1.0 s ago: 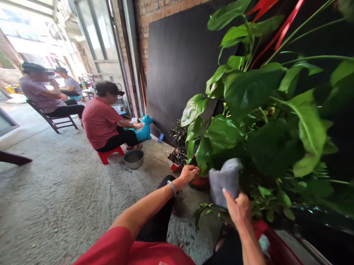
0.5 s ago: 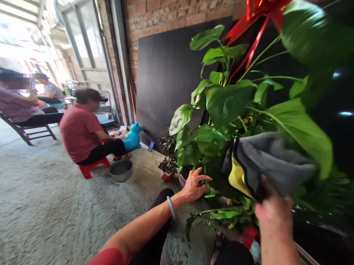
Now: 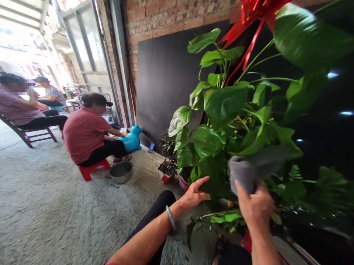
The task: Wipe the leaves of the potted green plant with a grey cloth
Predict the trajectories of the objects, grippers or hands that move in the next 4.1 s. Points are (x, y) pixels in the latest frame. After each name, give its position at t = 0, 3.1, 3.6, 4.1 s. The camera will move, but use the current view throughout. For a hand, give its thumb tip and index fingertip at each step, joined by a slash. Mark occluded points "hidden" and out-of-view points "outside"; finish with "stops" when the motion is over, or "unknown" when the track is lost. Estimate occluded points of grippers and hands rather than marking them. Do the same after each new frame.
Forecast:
grey cloth with yellow underside: (252, 171) hidden (230, 235) (266, 227)
left hand: (211, 198)/(211, 179) (221, 230)/(225, 220) (231, 222)/(235, 215) (227, 234)/(231, 223)

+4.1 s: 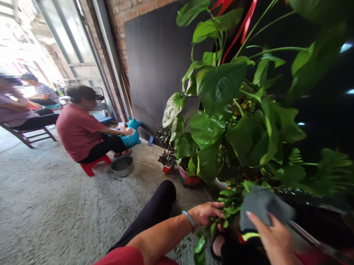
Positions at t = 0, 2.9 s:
left hand: (223, 218)/(228, 208) (192, 172)/(193, 172)

